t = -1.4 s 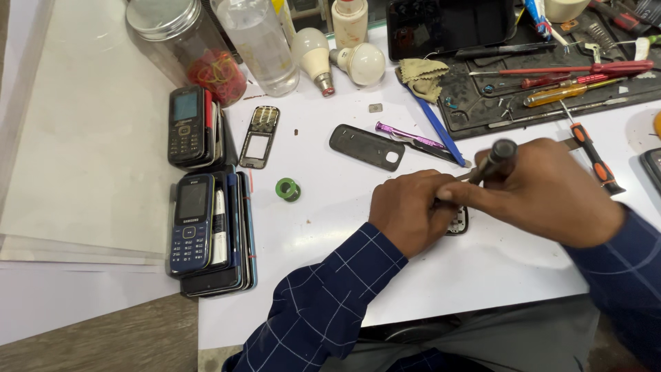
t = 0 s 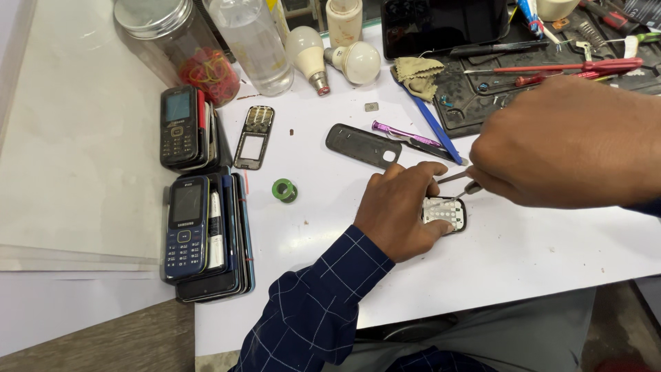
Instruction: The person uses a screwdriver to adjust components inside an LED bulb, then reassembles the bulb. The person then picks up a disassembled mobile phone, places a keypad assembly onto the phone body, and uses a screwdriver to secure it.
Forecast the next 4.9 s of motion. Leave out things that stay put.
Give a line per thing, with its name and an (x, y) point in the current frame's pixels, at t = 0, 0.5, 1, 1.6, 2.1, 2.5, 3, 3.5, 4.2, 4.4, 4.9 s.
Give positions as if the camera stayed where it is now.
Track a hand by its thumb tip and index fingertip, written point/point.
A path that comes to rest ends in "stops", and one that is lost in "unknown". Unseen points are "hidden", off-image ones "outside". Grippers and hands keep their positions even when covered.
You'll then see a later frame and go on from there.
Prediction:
dark-handled screwdriver: (475, 186) (469, 190) (466, 192) (453, 199) (462, 192) (470, 186) (432, 157) (399, 133) (416, 114) (489, 139) (486, 204)
left hand: (446, 230)/(443, 171) (445, 231)/(441, 172) (447, 232)/(441, 174) (444, 230)/(441, 175) (438, 233)/(439, 186) (442, 227)/(438, 168) (434, 224)/(427, 185) (338, 150)/(328, 132) (365, 163)/(351, 136) (413, 201)/(414, 160) (428, 220)/(430, 186)
right hand: (485, 182)/(532, 171) (487, 187)/(487, 170) (480, 195)/(487, 175) (491, 184)/(489, 177) (463, 198)/(455, 194) (503, 178)/(497, 172) (501, 167)/(491, 161) (404, 151)/(405, 133) (408, 127)/(412, 120) (478, 162)/(486, 159) (484, 224)/(485, 208)

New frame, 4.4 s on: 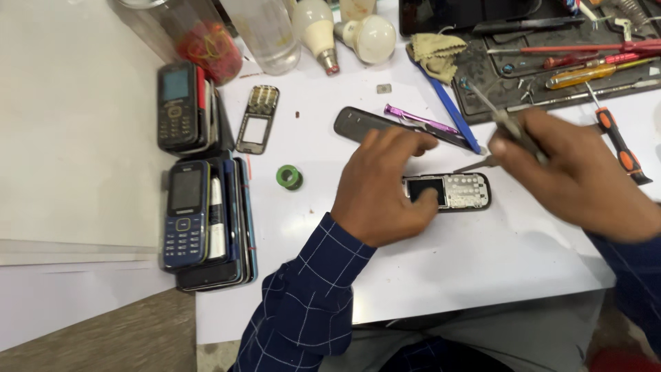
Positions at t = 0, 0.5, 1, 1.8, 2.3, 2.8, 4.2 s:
dark-handled screwdriver: (509, 126) (501, 196) (490, 199) (516, 207) (566, 189) (549, 200) (516, 194)
left hand: (424, 192)/(427, 148) (438, 212)/(443, 175) (439, 214)/(443, 176) (439, 216)/(440, 175) (448, 214)/(441, 173) stops
right hand: (495, 151)/(504, 148) (498, 217)/(499, 199) (491, 216)/(499, 203) (509, 220)/(503, 191) (568, 205)/(566, 184) (560, 212)/(551, 192) (533, 201)/(554, 187)

